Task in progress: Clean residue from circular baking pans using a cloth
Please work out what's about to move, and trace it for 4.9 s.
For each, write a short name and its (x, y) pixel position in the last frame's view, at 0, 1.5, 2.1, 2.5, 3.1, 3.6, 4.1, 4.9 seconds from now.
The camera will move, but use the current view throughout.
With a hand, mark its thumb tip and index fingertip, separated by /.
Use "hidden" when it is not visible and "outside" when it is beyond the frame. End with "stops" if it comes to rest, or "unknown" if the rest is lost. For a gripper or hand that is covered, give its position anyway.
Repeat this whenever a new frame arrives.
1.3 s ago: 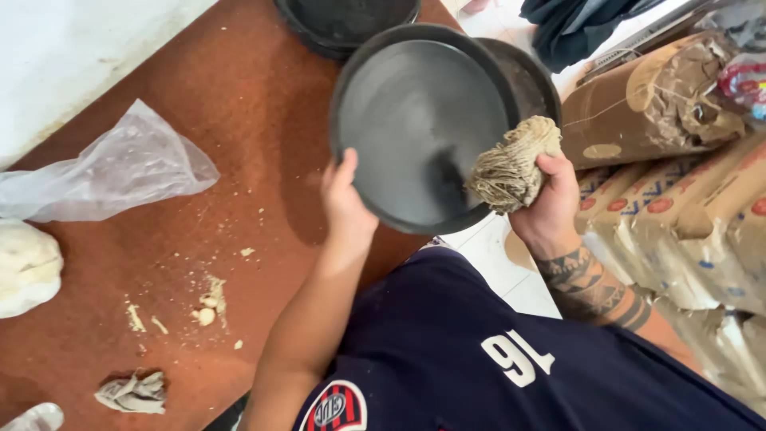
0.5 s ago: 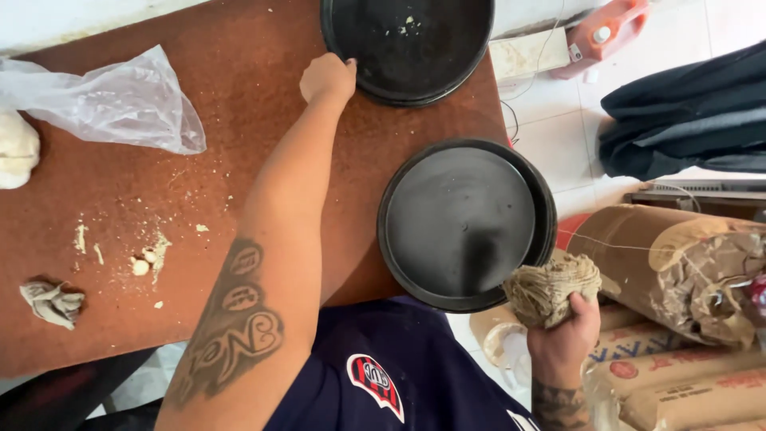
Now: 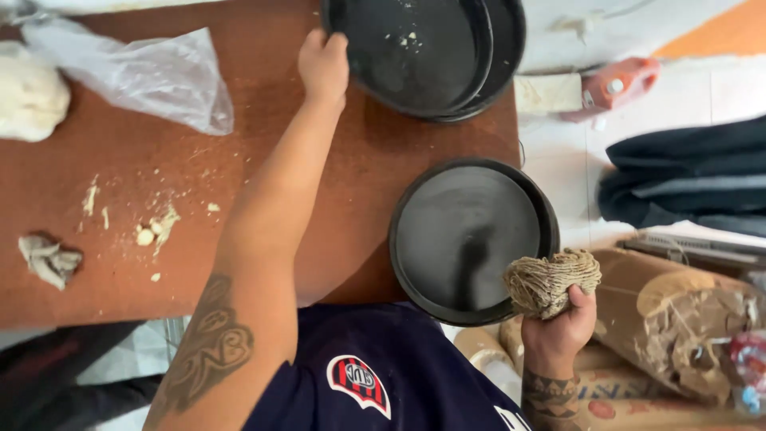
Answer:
round black baking pan: (407, 42) (58, 210) (31, 203) (76, 208) (21, 218) outside (15, 207) (47, 195)
beige stringy cloth: (551, 281) (68, 218) outside (16, 221) (25, 164) (41, 166) outside (164, 214)
left hand: (337, 42)/(327, 55) (2, 257)/(19, 235) outside/(6, 224) (22, 255)/(40, 234) outside outside outside (55, 271)/(15, 246)
right hand: (575, 289)/(575, 260) (104, 234)/(79, 210) (21, 196)/(24, 185) (74, 232)/(72, 209) (106, 155)/(123, 162) (131, 167)/(138, 163) outside/(24, 111) (198, 220)/(205, 205)

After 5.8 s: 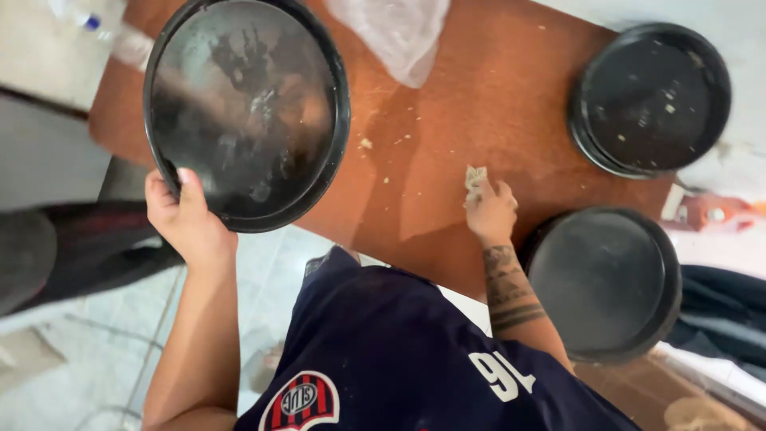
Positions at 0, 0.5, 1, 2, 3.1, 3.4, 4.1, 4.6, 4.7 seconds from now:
round black baking pan: (247, 113) (144, 199) (115, 200) (196, 78) (152, 94) (107, 146) (124, 167) (225, 148) (229, 145)
beige stringy cloth: (476, 182) (460, 194) (460, 194) (460, 194) (460, 194) (460, 194) (460, 194) (488, 189) (487, 184)
clear spray bottle with blue and white nozzle: (117, 38) (117, 38) (117, 38) (282, 200) (234, 167) (142, 13) (165, 59) stops
left hand: (186, 168)/(185, 172) (85, 242)/(93, 245) (59, 250)/(68, 245) (123, 103)/(125, 103) (104, 119)/(105, 121) (51, 173)/(60, 174) (53, 195)/(66, 187) (149, 158)/(158, 149) (151, 161)/(163, 153)
right hand: (471, 201)/(481, 184) (421, 156)/(438, 147) (99, 47)/outside (256, 205)/(251, 197) (194, 161)/(194, 152) outside (196, 57)/(196, 22) (467, 223)/(486, 190) (482, 225)/(489, 190)

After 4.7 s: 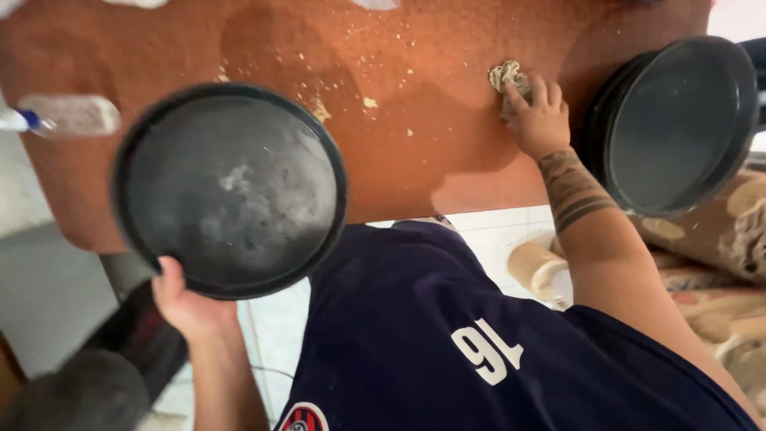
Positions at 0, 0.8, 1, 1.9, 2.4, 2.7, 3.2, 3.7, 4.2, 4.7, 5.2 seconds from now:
round black baking pan: (230, 190) (190, 250) (159, 233) (245, 270) (267, 235) (252, 254) (144, 306) (175, 284) (288, 222) (408, 117) (424, 121)
beige stringy cloth: (511, 81) (321, 130) (380, 98) (384, 27) (378, 40) (355, 97) (437, 178) (347, 157) (392, 128) (557, 126) (444, 140)
left hand: (169, 258)/(170, 238) (155, 340)/(147, 327) (111, 324)/(106, 304) (229, 355)/(207, 326) (253, 335)/(231, 305) (233, 372)/(210, 336) (109, 423)/(104, 383) (119, 382)/(118, 347) (227, 289)/(224, 272) (348, 136)/(345, 142) (354, 133)/(339, 127)
right hand: (511, 126)/(508, 85) (314, 170)/(309, 147) (379, 133)/(372, 104) (362, 65)/(347, 59) (370, 86)/(364, 72) (336, 110)/(327, 83) (416, 192)/(429, 162) (379, 143)/(392, 116) (399, 154)/(398, 153) (552, 122)/(560, 111) (446, 173)/(443, 154)

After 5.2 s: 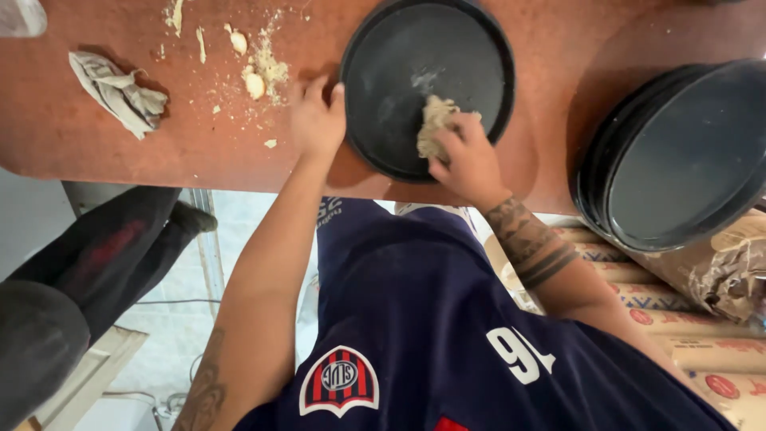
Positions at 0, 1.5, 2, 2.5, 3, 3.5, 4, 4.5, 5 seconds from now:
round black baking pan: (426, 89) (433, 74) (434, 64) (434, 70) (433, 73) (440, 72) (435, 66) (443, 67) (438, 72)
beige stringy cloth: (438, 127) (393, 83) outside (511, 81) outside (399, 103) outside (456, 131) (501, 189)
left hand: (342, 87)/(326, 75) (346, 61)/(345, 31) (345, 62)/(347, 30) (349, 59)/(348, 30) (347, 63)/(347, 36) (354, 62)/(354, 32) (353, 62)/(350, 26) (359, 60)/(354, 23) (357, 59)/(355, 33)
right hand: (437, 157)/(438, 134) (390, 102)/(393, 103) (418, 23)/(420, 16) (483, 97)/(486, 71) (443, 40)/(433, 18) (396, 141)/(393, 139) (424, 23)/(419, 9) (435, 140)/(444, 145) (524, 178)/(518, 178)

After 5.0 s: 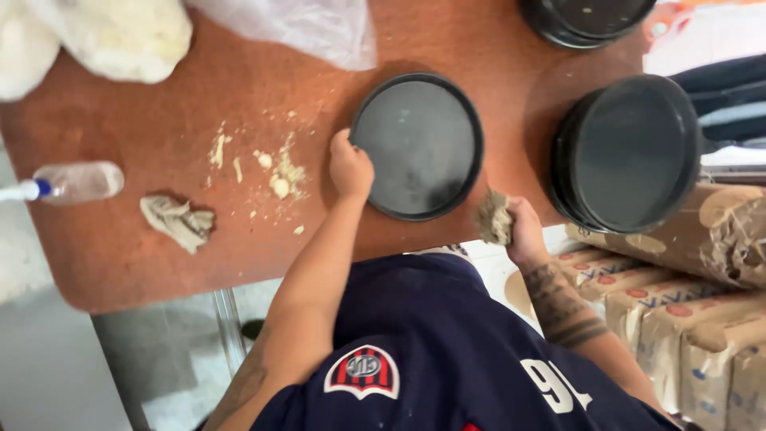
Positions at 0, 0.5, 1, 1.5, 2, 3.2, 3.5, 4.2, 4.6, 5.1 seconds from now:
round black baking pan: (415, 146) (543, 119) (623, 131) (644, 140) (650, 144) (650, 156) stops
round black baking pan: (592, 12) (592, 12) (592, 12) (592, 12) (592, 12) (592, 12) outside outside outside (312, 204)
beige stringy cloth: (494, 218) (555, 290) (569, 298) (575, 297) (575, 288) (570, 296) (560, 318) (561, 329) hidden hidden
left hand: (354, 152)/(348, 134) (458, 132)/(444, 107) (557, 128)/(559, 113) (581, 134)/(584, 119) (589, 140)/(595, 125) (561, 107)/(559, 83) outside/(517, 5) outside outside (227, 232)/(230, 234)
right hand: (509, 204)/(504, 205) (557, 278)/(553, 279) (570, 283)/(569, 286) (577, 285)/(573, 288) (578, 275)/(575, 277) (572, 279)/(567, 285) (563, 314)/(559, 315) (570, 325)/(564, 331) (564, 315)/(559, 321) (604, 324)/(601, 317)

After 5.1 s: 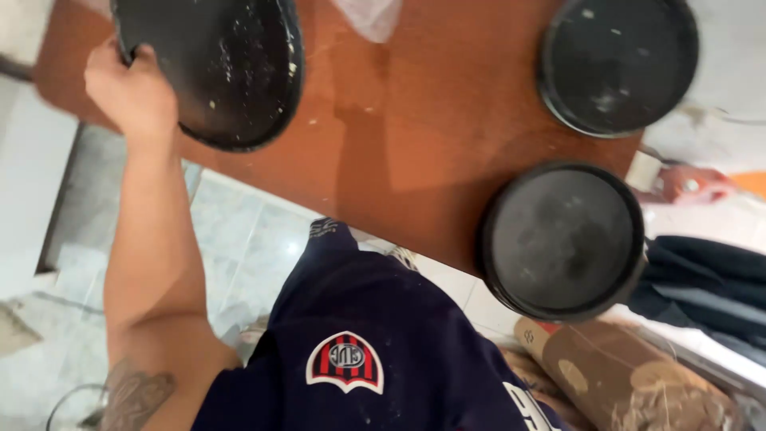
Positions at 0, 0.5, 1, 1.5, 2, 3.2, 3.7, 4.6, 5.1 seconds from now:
round black baking pan: (213, 57) (191, 24) outside (291, 50) (321, 82) (290, 22) (308, 26) (280, 42) (322, 73)
beige stringy cloth: hidden hidden (399, 267) (278, 76) (391, 63) outside (330, 189) (379, 58) outside
left hand: (144, 51)/(146, 55) (185, 49)/(188, 36) (101, 4)/outside (226, 76)/(232, 72) (277, 118)/(266, 113) (220, 102)/(220, 103) (247, 103)/(234, 102) (228, 104)/(225, 105) (277, 105)/(268, 102)
right hand: (475, 409)/(479, 403) (438, 345)/(447, 329) (414, 256)/(408, 247) (234, 97)/(238, 85) (375, 85)/(380, 78) outside (309, 164)/(314, 164) (379, 37)/(388, 41) (316, 25)/(318, 18)

